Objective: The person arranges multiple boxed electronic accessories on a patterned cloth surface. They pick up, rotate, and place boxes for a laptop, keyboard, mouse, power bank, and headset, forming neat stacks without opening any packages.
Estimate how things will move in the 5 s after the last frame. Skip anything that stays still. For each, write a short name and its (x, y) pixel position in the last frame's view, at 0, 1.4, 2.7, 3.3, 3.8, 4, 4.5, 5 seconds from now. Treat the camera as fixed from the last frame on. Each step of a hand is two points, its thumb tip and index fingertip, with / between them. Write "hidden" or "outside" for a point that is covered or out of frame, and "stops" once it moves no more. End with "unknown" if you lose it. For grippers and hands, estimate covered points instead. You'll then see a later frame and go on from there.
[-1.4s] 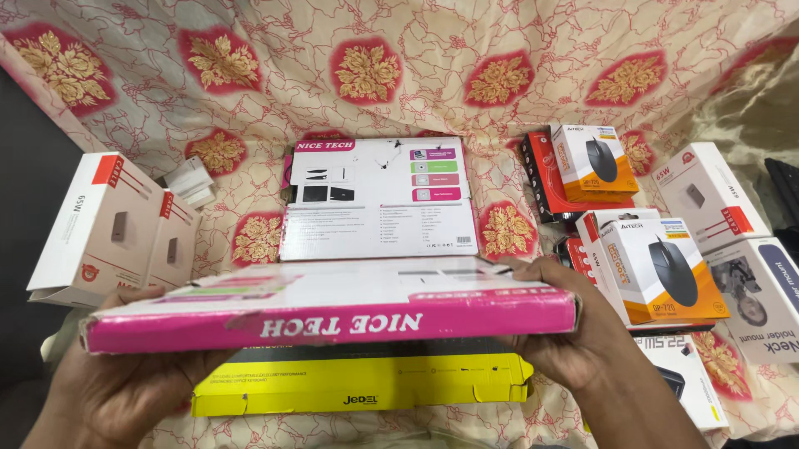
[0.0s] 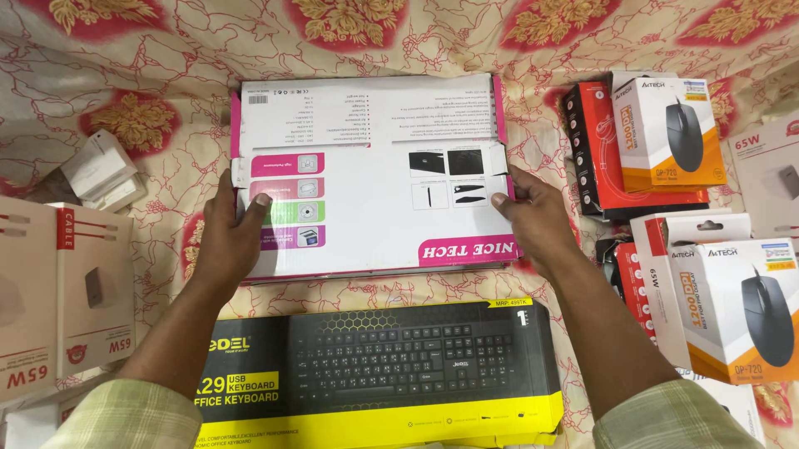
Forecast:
white and pink Nice Tech box: (372, 175) (372, 175) (374, 236) stops
black and yellow Jedel keyboard box: (368, 374) (368, 374) (355, 374) (358, 379) (376, 377) (363, 358) (352, 200) (378, 127)
left hand: (268, 195)/(252, 168) (254, 227)/(233, 215) (182, 344)/(160, 342) (151, 394)/(146, 378) (143, 399)/(149, 367) (128, 371)/(145, 344) (134, 200)/(148, 177) (187, 155)/(198, 134)
right hand: (494, 197)/(495, 167) (493, 211)/(502, 194) (498, 350)/(508, 338) (517, 356)/(539, 297) (557, 352)/(570, 324) (548, 346)/(548, 306) (543, 222)/(558, 167) (543, 173)/(560, 119)

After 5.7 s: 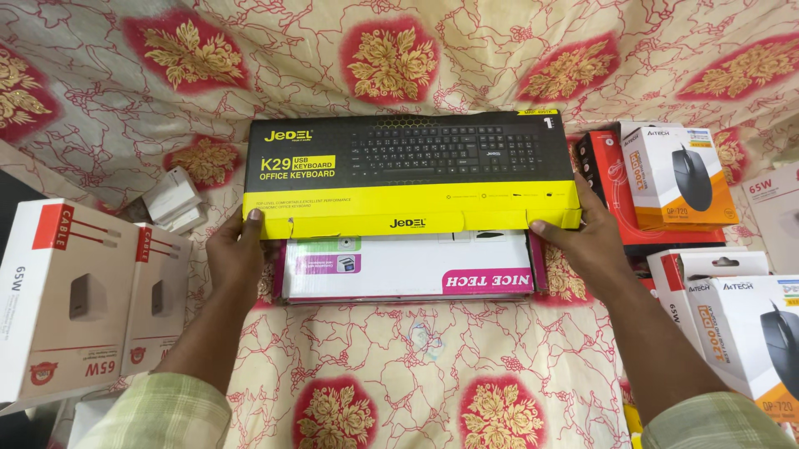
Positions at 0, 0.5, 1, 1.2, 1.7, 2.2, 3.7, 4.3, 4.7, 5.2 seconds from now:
white and pink Nice Tech box: (409, 262) (409, 262) (409, 262) (409, 262) (416, 255) (419, 285) hidden hidden hidden hidden
white and red 65W charger box: (65, 297) (65, 297) (65, 297) (65, 297) (65, 297) (65, 297) (117, 292) (319, 370) (412, 383) (446, 333)
left hand: (262, 215)/(261, 206) (287, 231)/(241, 177) (285, 228)/(242, 173) (286, 233)/(236, 176) (312, 288)/(292, 274) (302, 304)/(292, 282) (3, 377)/(10, 296) outside/(295, 353) outside/(411, 417) (393, 425)/(373, 361)
right hand: (536, 224)/(565, 172) (523, 225)/(572, 170) (527, 232)/(577, 178) (525, 238)/(573, 185) (507, 306)/(541, 280) (509, 351)/(562, 293) outside/(258, 357) outside/(348, 373) (529, 433)/(473, 381) (477, 428)/(485, 361)

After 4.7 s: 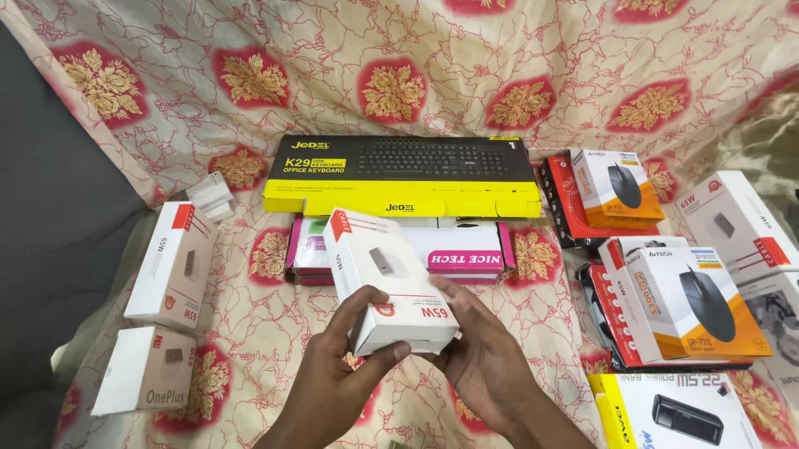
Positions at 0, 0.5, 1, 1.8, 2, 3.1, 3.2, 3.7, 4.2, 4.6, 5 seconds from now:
white and red 65W charger box: (390, 281) (416, 261) (391, 252) (416, 259) (434, 262) (498, 184) (502, 170) stops
white and red 65W charger box: (174, 266) (174, 266) (174, 266) (174, 266) (174, 266) (174, 266) (174, 266) (174, 266) (174, 266) (174, 266) (202, 253)
left hand: (402, 350)/(387, 300) (375, 320)/(362, 292) (380, 324)/(380, 309) (395, 303)/(405, 317) (397, 310)/(404, 324) (346, 327)/(357, 331) (339, 326)/(351, 331) (302, 312)/(308, 303) (327, 327)/(324, 315) (218, 316)/(195, 288) (202, 305)/(156, 261)
right hand: (468, 300)/(434, 286) (436, 318)/(448, 290) (429, 312)/(423, 307) (453, 315)/(443, 311) (469, 313)/(464, 305) (535, 214)/(529, 218) (539, 205)/(538, 207) (523, 221)/(536, 202) (404, 304)/(407, 272) (333, 320)/(334, 292) (310, 335)/(312, 310)

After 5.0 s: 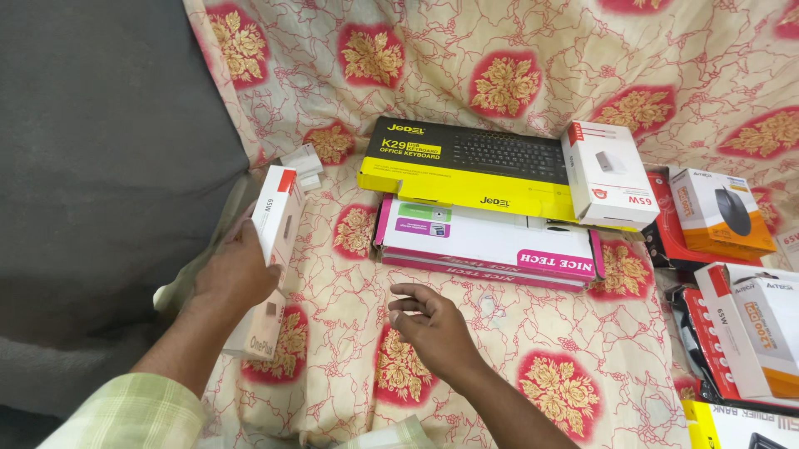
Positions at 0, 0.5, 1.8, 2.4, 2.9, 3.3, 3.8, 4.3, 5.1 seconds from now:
white and red 65W charger box: (277, 222) (239, 209) (475, 286) (480, 290) (416, 170) (416, 144) (414, 137) (429, 144) (429, 144)
left hand: (281, 271)/(242, 223) (221, 231)/(185, 202) (390, 284)/(402, 311) (395, 292)/(403, 308) (360, 212)/(363, 222) (376, 172)/(372, 183) (365, 167)/(364, 177) (362, 168)/(362, 175) (291, 320)/(233, 274)
right hand: (394, 314)/(392, 291) (414, 306)/(410, 285) (535, 267)/(528, 252) (542, 268)/(523, 256) (514, 267)/(496, 249) (508, 273)/(496, 255) (492, 281)/(488, 261) (469, 290)/(462, 272) (455, 322)/(452, 309)

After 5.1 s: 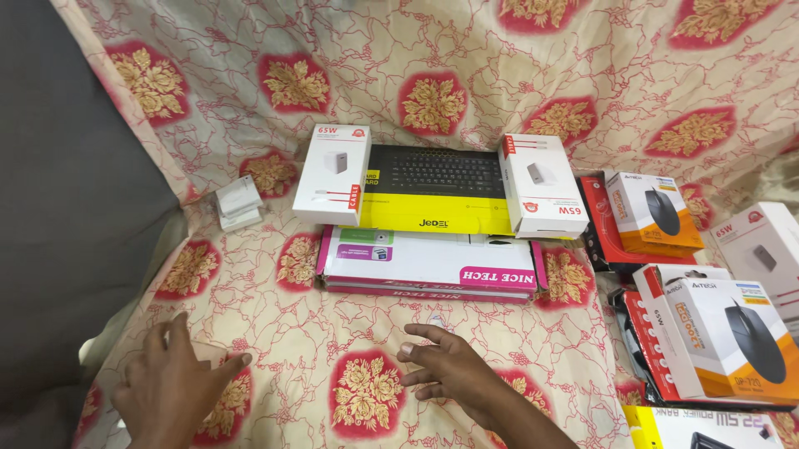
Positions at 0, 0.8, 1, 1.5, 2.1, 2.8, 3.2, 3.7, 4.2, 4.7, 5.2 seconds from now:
white OnePlus charger box: hidden (185, 253) (306, 303) (370, 332) (393, 308) (325, 158) (339, 132) stops
left hand: (241, 361)/(178, 318) (143, 245)/(138, 225) (253, 292)/(265, 288) (332, 321)/(330, 293) (365, 346)/(372, 339) (319, 171)/(322, 185) (335, 140)/(328, 147) (333, 143)/(323, 143) (340, 150)/(331, 157) (329, 136)/(321, 146) (330, 119)/(335, 131)
right hand: (405, 351)/(408, 334) (409, 325)/(398, 314) (405, 313)/(397, 296) (422, 313)/(408, 298) (426, 308)/(428, 272) (438, 300)/(476, 265) (443, 299)/(473, 266) (436, 303)/(458, 273) (439, 303)/(459, 272) stops

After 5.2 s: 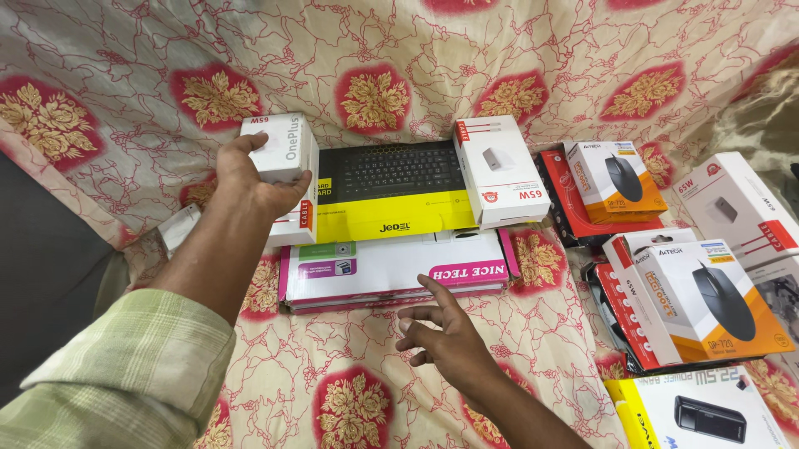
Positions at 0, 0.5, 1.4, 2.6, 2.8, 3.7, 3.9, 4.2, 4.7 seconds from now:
white OnePlus charger box: (276, 147) (265, 163) stops
pair of small white adapter boxes: (178, 227) (178, 227) (178, 227) (306, 371) (356, 403) (346, 411) (351, 413) (352, 419) (351, 401)
left hand: (263, 138)/(274, 148) (259, 182)/(275, 187) (228, 302)/(211, 278) (318, 354)/(313, 323) (368, 387)/(369, 354) (346, 385)/(376, 393) (353, 384)/(380, 392) (365, 394)/(368, 390) (333, 397)/(343, 379)
right hand: (404, 324)/(423, 279) (403, 351)/(407, 308) (345, 425)/(344, 371) outside/(319, 339) outside/(343, 358) outside/(335, 369) outside/(341, 352) outside/(337, 375) (372, 437)/(351, 353)

